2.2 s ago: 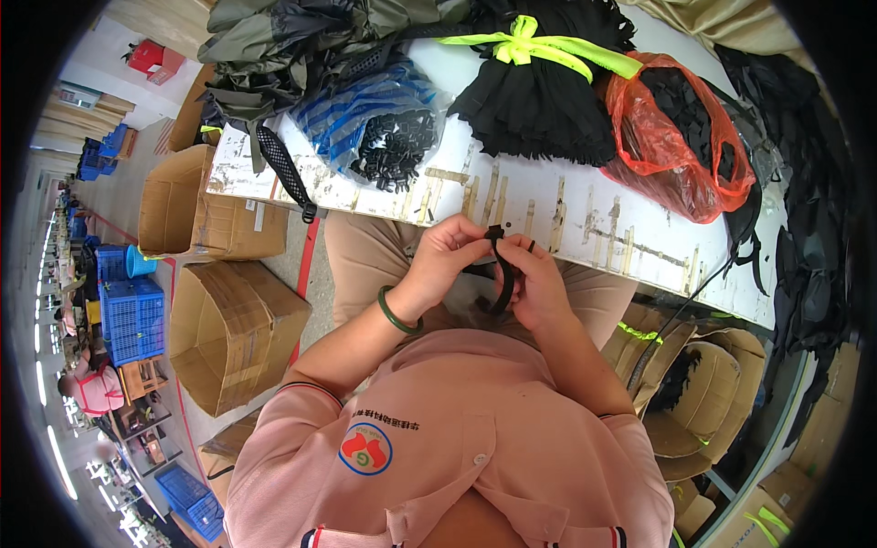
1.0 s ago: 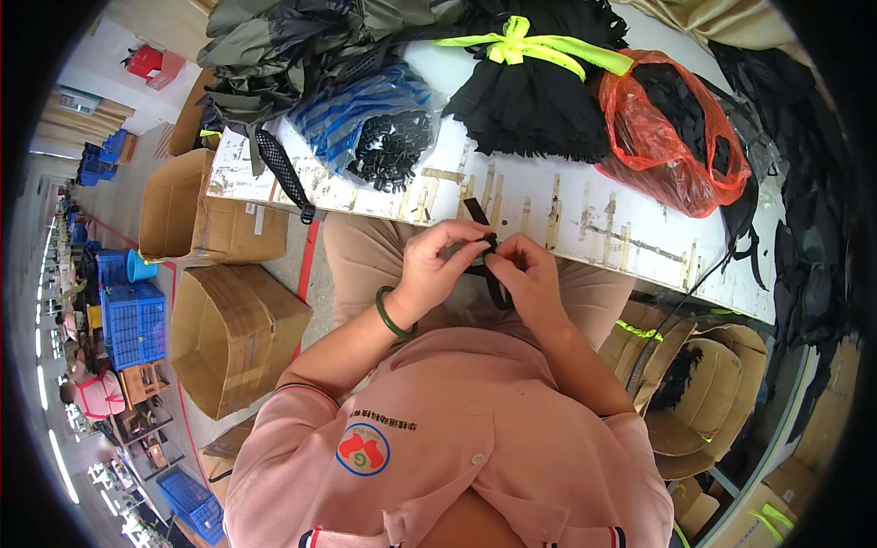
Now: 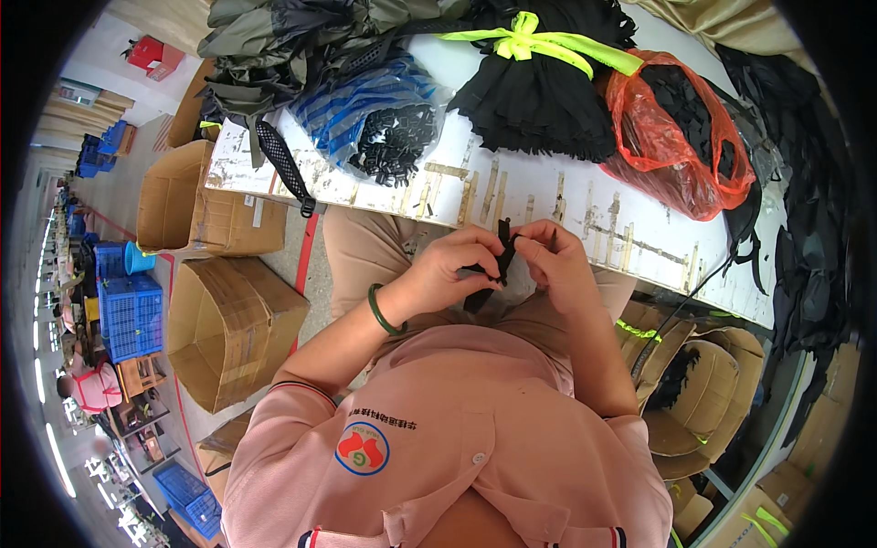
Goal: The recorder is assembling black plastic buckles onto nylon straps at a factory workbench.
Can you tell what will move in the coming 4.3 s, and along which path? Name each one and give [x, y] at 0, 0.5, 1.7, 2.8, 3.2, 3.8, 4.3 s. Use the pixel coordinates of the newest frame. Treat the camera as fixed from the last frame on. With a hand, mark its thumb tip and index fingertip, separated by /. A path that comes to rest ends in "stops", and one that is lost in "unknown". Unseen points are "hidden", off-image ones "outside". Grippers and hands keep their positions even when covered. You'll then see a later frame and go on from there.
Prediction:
black nylon strap: [485, 288] [491, 322] [444, 311] [446, 316] [444, 318] [459, 295] [478, 247]
left hand: [494, 285]/[492, 274] [491, 256]/[505, 258] [493, 256]/[489, 269] [494, 260]/[491, 266] [494, 267]/[497, 267] [491, 252]/[496, 246] [492, 244]/[491, 234]
right hand: [522, 244]/[523, 241] [516, 246]/[519, 236] [704, 147]/[701, 141] [518, 263]/[513, 253] [521, 267]/[514, 260] [520, 249]/[522, 237] [504, 258]/[503, 250]

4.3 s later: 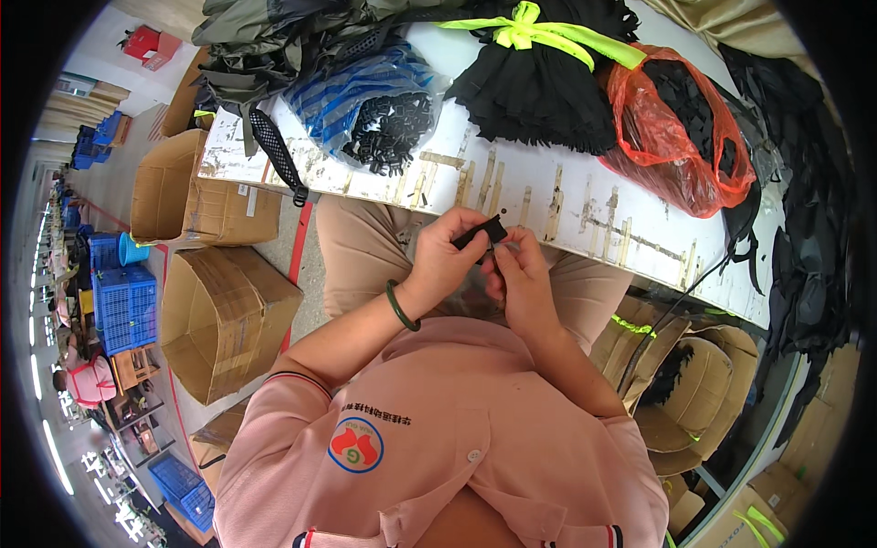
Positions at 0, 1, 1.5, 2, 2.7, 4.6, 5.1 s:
black nylon strap: [473, 238] [443, 291] [472, 286] [471, 303] [562, 272] hidden hidden
black plastic clip buckle: [497, 244] [501, 244] [503, 255] [498, 248] [496, 273] hidden hidden
left hand: [487, 235]/[486, 226] [493, 264]/[492, 259] [492, 254]/[504, 245] [489, 252]/[482, 249] [490, 280]/[493, 275] [408, 136]/[420, 122] [402, 133]/[422, 118]
right hand: [500, 250]/[498, 242] [511, 268]/[516, 258] [507, 263]/[514, 259] [513, 255]/[517, 260] [615, 262]/[611, 262] [471, 249]/[479, 243] [463, 250]/[469, 250]

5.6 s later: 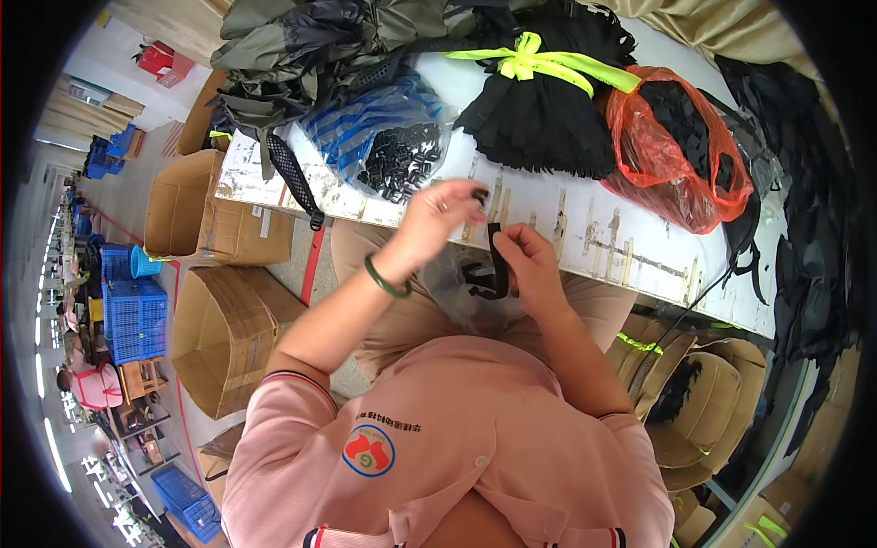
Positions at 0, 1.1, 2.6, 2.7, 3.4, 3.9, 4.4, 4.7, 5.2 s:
black nylon strap: [500, 271] [505, 282] [495, 292] [476, 308] [494, 291] [462, 324] [441, 328] [451, 332] [450, 336]
small black plastic slider buckle: [480, 196] [494, 240] [497, 257] [499, 262] hidden hidden hidden hidden hidden
left hand: [473, 203]/[481, 190] [483, 249]/[488, 241] [494, 274]/[492, 262] [494, 281]/[493, 270] [495, 263]/[513, 273] [507, 284]/[514, 284] [497, 282]/[506, 294] [501, 275]/[511, 284] [501, 271]/[505, 282]
right hand: [499, 240]/[497, 247] [504, 249]/[504, 256] [510, 261]/[509, 262] [509, 268]/[507, 268] [523, 265]/[531, 263] [518, 273]/[511, 265] [671, 173]/[670, 172] [692, 159]/[702, 155] [681, 170]/[685, 161]

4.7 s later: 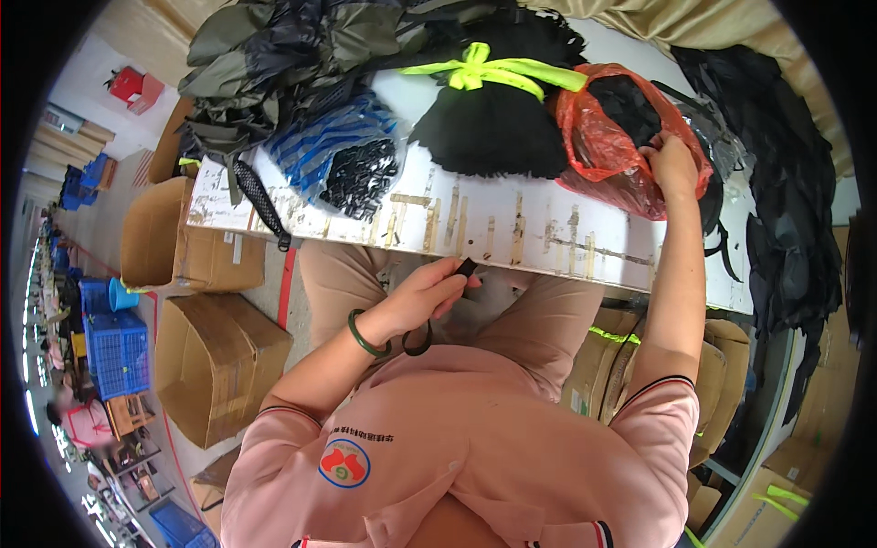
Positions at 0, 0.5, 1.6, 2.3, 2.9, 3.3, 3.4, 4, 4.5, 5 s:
black nylon strap: [419, 340] [419, 345] [422, 344] [439, 268] [451, 268] [448, 291] [457, 317] [430, 320] [448, 316] [445, 317]
black plastic clip buckle: hidden hidden [465, 279] [467, 270] [482, 259] [488, 286] [477, 317] [469, 276] [476, 288] [472, 274]
left hand: [463, 281]/[473, 289] [463, 277]/[468, 287] [460, 283]/[470, 280] [455, 265]/[459, 251] [462, 266]/[466, 254] [467, 302]/[474, 294] [460, 329]/[464, 318] [467, 286]/[463, 289] [462, 289]/[470, 283] [459, 275]/[458, 267]
right hand: [648, 150]/[658, 145] [632, 160]/[634, 151] [476, 283]/[464, 270] [466, 277]/[471, 265] [486, 264]/[483, 260] [496, 285]/[501, 289] [487, 312]/[493, 305] [480, 291]/[484, 284] [483, 295]/[487, 288] [481, 282]/[485, 280]

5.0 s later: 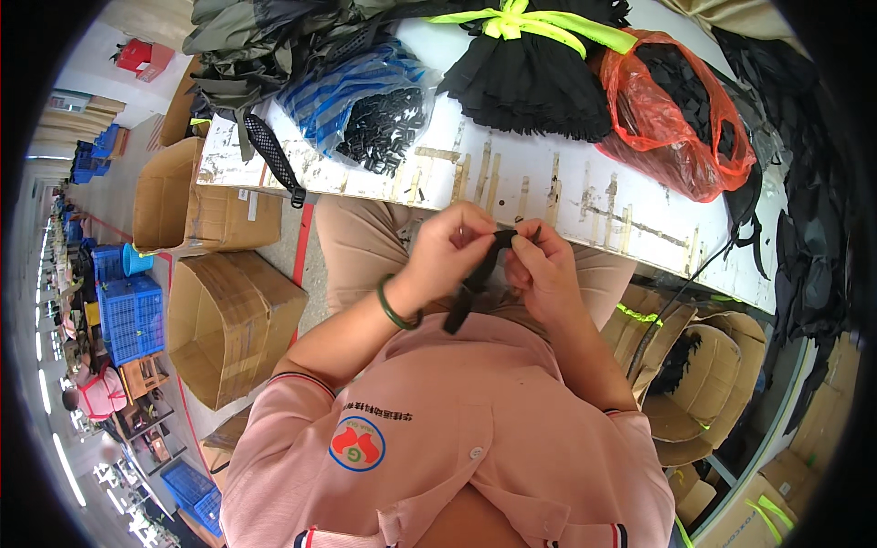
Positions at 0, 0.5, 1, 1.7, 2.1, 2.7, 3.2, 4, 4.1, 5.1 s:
black nylon strap: [473, 284] [433, 298] [495, 257] [507, 255] [492, 253] [480, 250] hidden hidden hidden hidden
black nylon strap: hidden hidden hidden hidden hidden hidden [516, 206] [509, 268] [503, 264] [509, 279]
small black plastic slider buckle: hidden hidden hidden hidden hidden hidden hidden [401, 133] [409, 130] [489, 211]
left hand: [491, 238]/[490, 229] [491, 260]/[488, 256] [492, 270]/[486, 268] [505, 261]/[509, 273] [488, 251]/[489, 238] [507, 118]/[501, 103] [495, 242]/[490, 244] [404, 145]/[404, 131] [410, 148]/[414, 129] [478, 215]/[480, 216]
right hand: [515, 248]/[518, 246] [510, 256]/[507, 254] [513, 266]/[520, 257] [527, 240]/[523, 250] [528, 259]/[531, 241] [488, 269]/[489, 259] [546, 147]/[530, 150] [499, 208]/[502, 204] [497, 202]/[498, 202] [506, 214]/[505, 210]

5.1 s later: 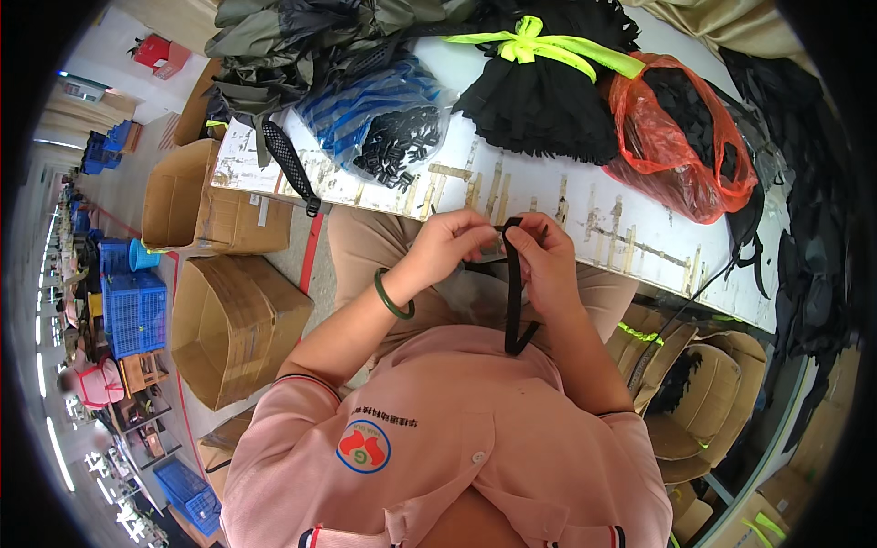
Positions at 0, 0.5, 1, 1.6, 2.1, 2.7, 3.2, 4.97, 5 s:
black nylon strap: [514, 295] [535, 301] [510, 281] [510, 282] [496, 291] [477, 310] [449, 314] [464, 301] [464, 301]
small black plastic slider buckle: [497, 229] [474, 216] [507, 239] [506, 250] [507, 278] hidden hidden hidden hidden
left hand: [487, 233]/[489, 234] [468, 214]/[465, 211] [490, 247]/[493, 239] [499, 262]/[496, 251] [499, 287]/[499, 280] [516, 264]/[526, 270] [505, 261]/[499, 270] [501, 246]/[503, 238] [501, 244]/[502, 236]
right hand: [514, 232]/[513, 228] [603, 337]/[601, 342] [510, 248]/[513, 252] [522, 244]/[521, 240] [533, 246]/[535, 247] [530, 255]/[529, 241] [705, 144]/[698, 129] [523, 259]/[525, 246] [518, 261]/[520, 249]

